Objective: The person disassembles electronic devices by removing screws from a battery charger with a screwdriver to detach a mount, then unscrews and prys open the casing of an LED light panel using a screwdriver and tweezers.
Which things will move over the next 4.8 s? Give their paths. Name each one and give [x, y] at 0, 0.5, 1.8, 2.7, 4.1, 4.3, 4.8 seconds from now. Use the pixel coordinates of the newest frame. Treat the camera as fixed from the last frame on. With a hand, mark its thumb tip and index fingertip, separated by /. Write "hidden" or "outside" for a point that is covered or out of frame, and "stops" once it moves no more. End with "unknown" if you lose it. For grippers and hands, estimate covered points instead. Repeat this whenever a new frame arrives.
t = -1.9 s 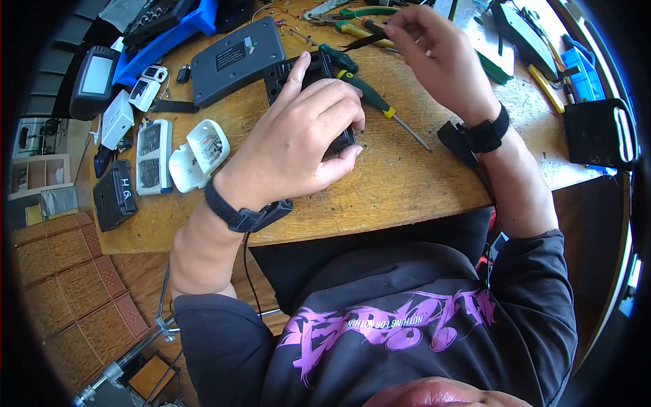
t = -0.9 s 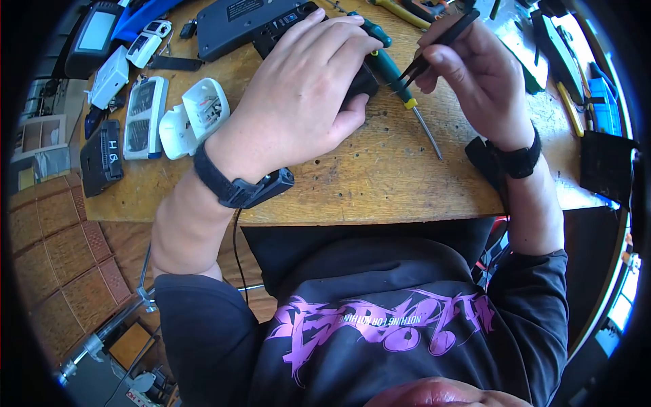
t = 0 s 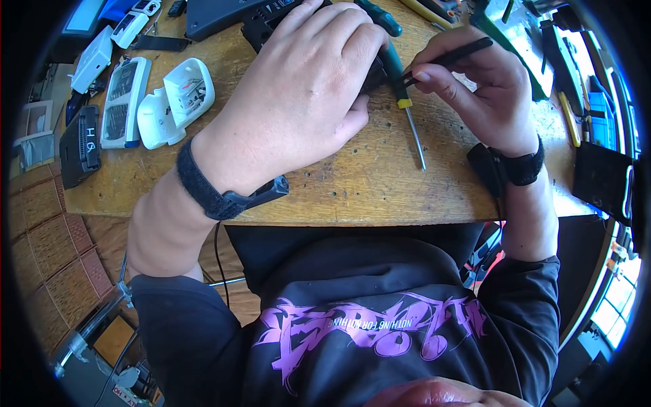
black tweezers: [437, 63] [442, 54] [435, 51] hidden [434, 56] [433, 51] [458, 36]
left hand: [367, 95]/[387, 31] [364, 93]/[379, 37] [364, 91]/[380, 38] [365, 88]/[394, 45] unknown
right hand: [426, 74]/[421, 57] [438, 61]/[432, 43] [434, 54]/[427, 41] unknown

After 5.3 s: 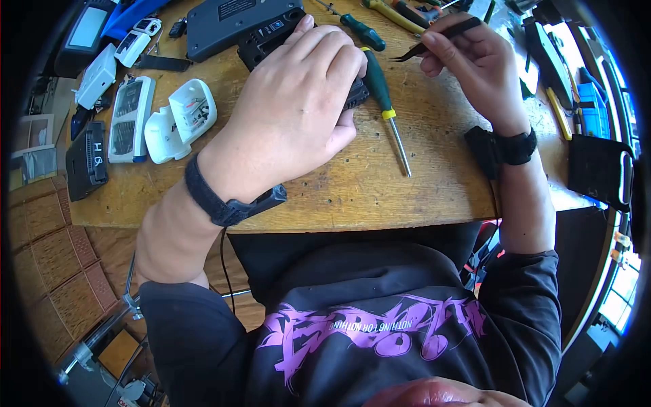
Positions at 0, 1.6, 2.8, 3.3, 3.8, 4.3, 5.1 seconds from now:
black tweezers: [435, 40] [420, 59] [407, 57] stops
black LED light panel: [303, 66] [308, 65] [302, 67] [302, 67] [302, 68] [303, 70] [303, 82]
left hand: [341, 104]/[359, 68] [344, 102]/[361, 69] [341, 103]/[359, 71] [341, 102]/[359, 69] [352, 104]/[374, 70] [351, 107]/[365, 64] [353, 114]/[366, 75]
right hand: [432, 42]/[427, 32] [416, 65]/[424, 57] [412, 85]/[413, 77] [403, 85]/[405, 74] [405, 88]/[404, 78] [404, 92]/[401, 82] [410, 115]/[401, 91]

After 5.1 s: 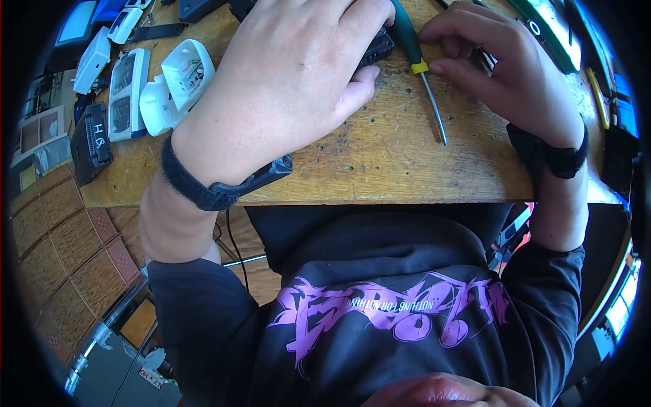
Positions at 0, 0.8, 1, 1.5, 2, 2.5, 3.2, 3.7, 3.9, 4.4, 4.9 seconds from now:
green and yellow screwdriver: [418, 66] [418, 66] [416, 66] [397, 62] [397, 62] [404, 63] [400, 57] stops
black LED light panel: [310, 22] [305, 14] [304, 13] [305, 10] [307, 12] [308, 11] [308, 12] stops
left hand: [379, 63]/[395, 12] [381, 63]/[395, 7] [381, 63]/[399, 8] [384, 60]/[406, 14] [377, 58]/[407, 23] [379, 58]/[410, 28] [376, 57]/[412, 23] [379, 63]/[408, 17] [372, 69]/[401, 20] [365, 64]/[394, 18] unknown
right hand: [450, 70]/[439, 40] [442, 60]/[436, 40] [439, 55]/[438, 40] [442, 57]/[441, 44] [442, 58]/[442, 45] [442, 55]/[441, 43] [441, 58]/[442, 47] [441, 63]/[439, 47] [442, 67]/[439, 44] [449, 74]/[446, 46] [447, 70]/[444, 46]

